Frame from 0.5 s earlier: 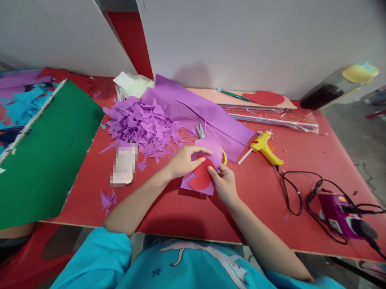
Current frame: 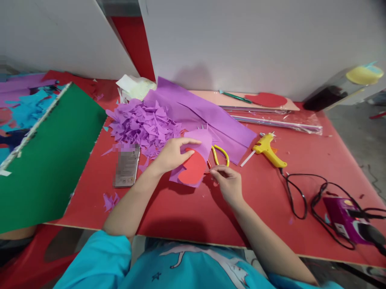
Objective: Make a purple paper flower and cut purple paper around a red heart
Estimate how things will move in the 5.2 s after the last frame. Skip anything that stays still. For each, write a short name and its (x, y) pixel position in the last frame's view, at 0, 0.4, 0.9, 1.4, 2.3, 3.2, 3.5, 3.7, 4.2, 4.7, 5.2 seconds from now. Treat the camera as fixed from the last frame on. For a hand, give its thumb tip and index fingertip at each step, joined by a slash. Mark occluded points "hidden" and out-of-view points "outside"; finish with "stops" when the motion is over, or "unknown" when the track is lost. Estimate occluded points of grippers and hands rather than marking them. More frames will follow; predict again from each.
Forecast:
red paper heart: (192, 169) (182, 165) (176, 163) (174, 162) (175, 166) (184, 161) (191, 161) (190, 159) (187, 162) (179, 171) (180, 174)
folded purple paper: (198, 150) (185, 144) (179, 141) (177, 140) (183, 141) (183, 135) (190, 136) (190, 135) (189, 138) (186, 144) (186, 148)
red and yellow handled scissors: (215, 150) (215, 150) (204, 146) (208, 152) (223, 173) (224, 153) (219, 145) (220, 147) (220, 158) (226, 175) (216, 174)
left hand: (190, 152)/(200, 142) (180, 147)/(190, 135) (173, 145)/(185, 134) (170, 144)/(182, 132) (177, 146)/(186, 129) (183, 141)/(184, 120) (189, 142)/(192, 124) (188, 142)/(192, 123) (184, 145)/(191, 127) (181, 152)/(191, 133) (181, 155)/(194, 137)
right hand: (211, 170)/(211, 173) (212, 168)/(215, 177) (214, 158)/(215, 155) unknown

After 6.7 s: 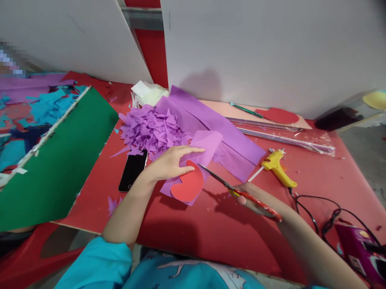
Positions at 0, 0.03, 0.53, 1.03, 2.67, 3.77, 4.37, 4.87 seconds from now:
red paper heart: (189, 184) (189, 184) (189, 187) (192, 192) (194, 199) (195, 199) (194, 200) (194, 203)
folded purple paper: (197, 160) (197, 160) (197, 161) (194, 166) (192, 173) (192, 173) (192, 176) (183, 192)
red and yellow handled scissors: (233, 189) (234, 190) (235, 194) (232, 194) hidden (231, 194) stops
left hand: (192, 167)/(206, 151) (192, 167)/(206, 151) (193, 170)/(206, 153) (196, 174)/(210, 158) (201, 182)/(216, 163) (202, 182)/(215, 147) (205, 186)/(217, 149) (206, 190)/(217, 149)
right hand: (236, 197)/(245, 201) (236, 197)/(245, 201) (239, 204)/(239, 206) (242, 206)/(236, 207) unknown

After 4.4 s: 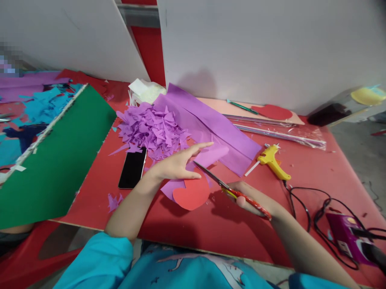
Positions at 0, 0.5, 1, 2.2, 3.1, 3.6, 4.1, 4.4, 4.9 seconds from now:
red paper heart: (193, 193) (194, 195) (193, 196) (199, 185) (208, 175) (202, 163) (200, 160) stops
folded purple paper: (191, 169) (182, 185) (182, 185) (185, 185) (210, 187) (203, 176) (200, 174) (199, 174) (201, 177)
red and yellow handled scissors: (229, 189) (228, 188) (228, 188) (220, 170) (231, 171) (222, 170) (219, 170) (220, 170) (237, 171)
rectangular purple paper offcut: hidden hidden (216, 160) (179, 190) stops
left hand: (203, 179)/(214, 144) (205, 182)/(214, 144) (205, 183)/(208, 136) (206, 170)/(209, 130) (214, 170)/(208, 156) (206, 157)/(195, 160) (204, 155)/(194, 155) (202, 155)/(191, 155) (203, 153)/(200, 149)
right hand: (229, 200)/(238, 200) (224, 195)/(235, 197) (223, 194)/(236, 196) (219, 175)/(221, 170) (214, 175)/(216, 180) (217, 176)/(217, 180) (217, 179)/(221, 174) (220, 178)/(223, 171) (227, 181)/(227, 182)

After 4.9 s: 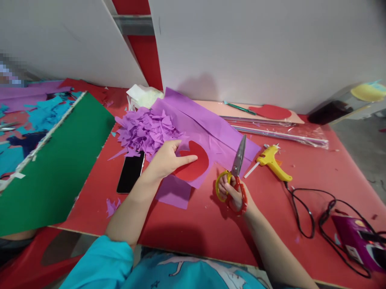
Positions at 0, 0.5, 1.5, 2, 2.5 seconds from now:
folded purple paper: (197, 181) (202, 171) (203, 178) stops
red and yellow handled scissors: (235, 173) (224, 177) (219, 184) stops
right hand: (225, 183)/(225, 184) (228, 195)/(212, 184) (231, 207)/(208, 189) (229, 205)/(210, 194) (231, 205)/(211, 195)

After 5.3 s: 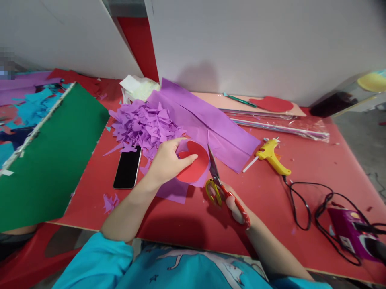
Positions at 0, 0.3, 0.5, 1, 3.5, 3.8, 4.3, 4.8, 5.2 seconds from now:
red paper heart: (194, 164) (194, 164) (195, 163) (195, 163) (198, 168) (198, 168) (198, 168) (201, 176) (207, 182)
folded purple paper: (201, 180) (201, 180) (203, 180) (203, 180) (203, 186) (203, 186) (203, 185) (202, 194) (204, 196)
red and yellow handled scissors: hidden (217, 181) (218, 181) (218, 180) (218, 180) (218, 180) (217, 180) (237, 174) (245, 177)
left hand: (196, 154)/(196, 145) (197, 154)/(195, 144) (198, 154)/(197, 148) (199, 154)/(197, 148) (198, 160)/(199, 137) (198, 160)/(199, 137) (199, 159)/(200, 143) (204, 169)/(209, 155) (212, 178)/(217, 163)

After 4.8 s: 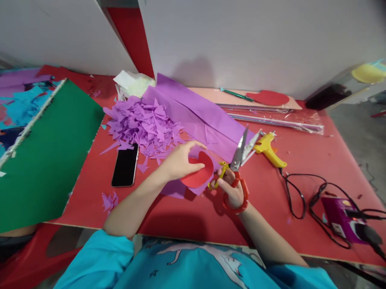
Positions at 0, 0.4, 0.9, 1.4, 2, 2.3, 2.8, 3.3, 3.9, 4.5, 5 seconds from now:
red paper heart: (199, 171) (205, 177) (203, 177) (182, 151) (183, 151) (185, 154) (188, 158) stops
folded purple paper: (200, 188) (202, 190) (200, 191) (191, 164) (191, 166) (193, 168) (193, 174) (196, 172) (194, 172) (194, 175) (194, 175)
red and yellow handled scissors: (235, 167) (242, 170) (236, 168) (214, 170) (210, 167) stops
left hand: (201, 163)/(206, 150) (210, 173)/(214, 157) (211, 169)/(206, 173) (187, 139)/(185, 138) (186, 139)/(183, 138) (189, 142)/(185, 137) (191, 145)/(188, 143) (193, 145)/(188, 143) (192, 145)/(188, 142) (193, 147)/(189, 146) (193, 147)/(189, 145)
right hand: (218, 178)/(220, 176) (215, 174)/(225, 175) (214, 174)/(221, 175) (212, 179)/(207, 178) (217, 176)/(200, 175) (217, 175)/(197, 174) (219, 175)/(198, 175) (222, 176)/(204, 186) (221, 175)/(201, 183) (220, 177)/(201, 180) (221, 177)/(206, 184)

